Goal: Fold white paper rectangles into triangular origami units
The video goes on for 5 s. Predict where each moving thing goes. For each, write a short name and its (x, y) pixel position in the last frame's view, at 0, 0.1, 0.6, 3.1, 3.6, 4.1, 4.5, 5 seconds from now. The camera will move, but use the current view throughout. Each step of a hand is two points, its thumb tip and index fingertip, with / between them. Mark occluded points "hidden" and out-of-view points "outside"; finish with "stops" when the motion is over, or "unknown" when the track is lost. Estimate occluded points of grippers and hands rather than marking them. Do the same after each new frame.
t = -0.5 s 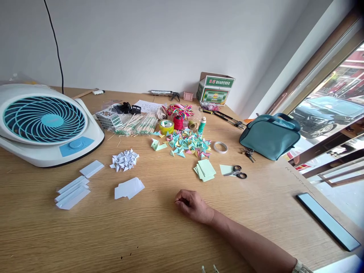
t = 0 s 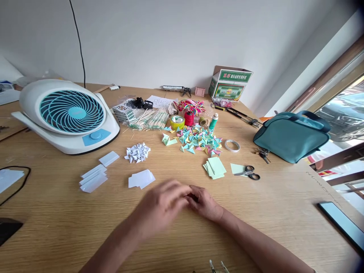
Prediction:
white paper rectangle: (142, 178) (142, 178) (143, 178) (189, 181) (188, 181) (193, 176) (188, 180) (187, 178)
left hand: (170, 191)/(176, 182) (156, 185)/(159, 174) (138, 184)/(141, 180) unknown
right hand: (188, 198)/(186, 200) (187, 198)/(186, 200) (187, 198)/(186, 201) (190, 179)/(190, 181) (190, 180)/(190, 182) (194, 175)/(194, 171) (191, 179)/(191, 178) (192, 178)/(189, 180)

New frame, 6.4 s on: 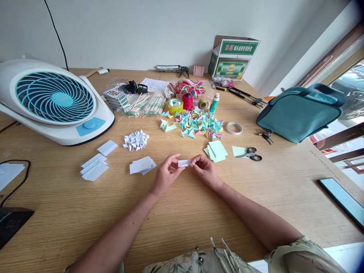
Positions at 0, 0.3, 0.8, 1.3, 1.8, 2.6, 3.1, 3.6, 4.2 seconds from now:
left hand: (183, 168)/(181, 157) (183, 168)/(182, 163) (184, 167)/(184, 168) (185, 168)/(183, 169) (185, 167)/(182, 167) stops

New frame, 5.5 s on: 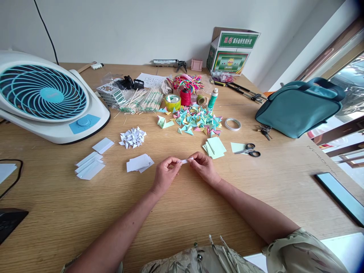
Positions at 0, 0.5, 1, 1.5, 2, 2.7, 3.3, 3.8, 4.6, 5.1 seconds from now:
left hand: (182, 164)/(181, 165) (182, 163)/(181, 166) (181, 163)/(180, 167) (182, 164)/(180, 168) (179, 163)/(177, 166) (179, 167)/(179, 169) (182, 166)/(180, 168) (169, 156)/(170, 160) (184, 166)/(181, 170) (184, 168)/(183, 170)
right hand: (189, 160)/(190, 162) (189, 160)/(191, 163) (186, 163)/(188, 162) (184, 165)/(189, 166) (188, 162)/(192, 165) (187, 171)/(189, 173) (185, 169)/(190, 172) (187, 167)/(191, 170) (186, 170)/(191, 172) (191, 173)/(194, 173)

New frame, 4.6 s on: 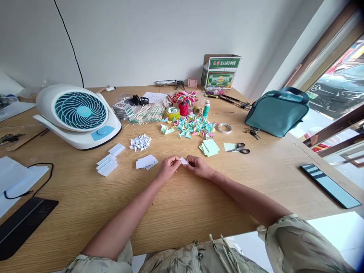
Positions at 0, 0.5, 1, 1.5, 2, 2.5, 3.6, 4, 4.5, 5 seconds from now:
white paper rectangle: (184, 161) (187, 162) (182, 163) (182, 164) (183, 164) (183, 165) (186, 162) (190, 168) (190, 164) (190, 163)
left hand: (182, 161)/(181, 165) (182, 161)/(182, 165) (184, 165)/(183, 168) (185, 165)/(184, 167) (186, 165)/(184, 168) (186, 166)/(185, 170) (187, 166)/(186, 167) (190, 170)/(187, 169) (188, 168)/(188, 162) (185, 167)/(190, 163)
right hand: (185, 165)/(189, 167) (189, 167)/(192, 168) (189, 167)/(193, 172) (190, 173)/(185, 170) (189, 171)/(185, 172) (189, 170)/(187, 171) (188, 164)/(191, 168) (189, 164)/(190, 165) stops

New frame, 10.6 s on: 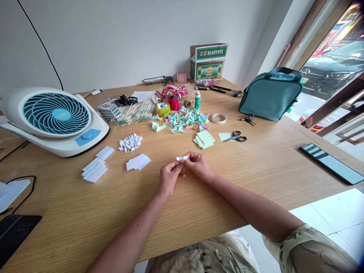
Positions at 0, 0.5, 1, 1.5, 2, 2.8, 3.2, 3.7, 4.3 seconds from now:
left hand: (186, 164)/(186, 162) (180, 161)/(180, 161) (181, 162)/(178, 164) (180, 162)/(178, 163) (185, 164)/(184, 168) (183, 163)/(182, 166) (181, 162)/(180, 163) (180, 162)/(179, 164) (178, 160)/(178, 162)

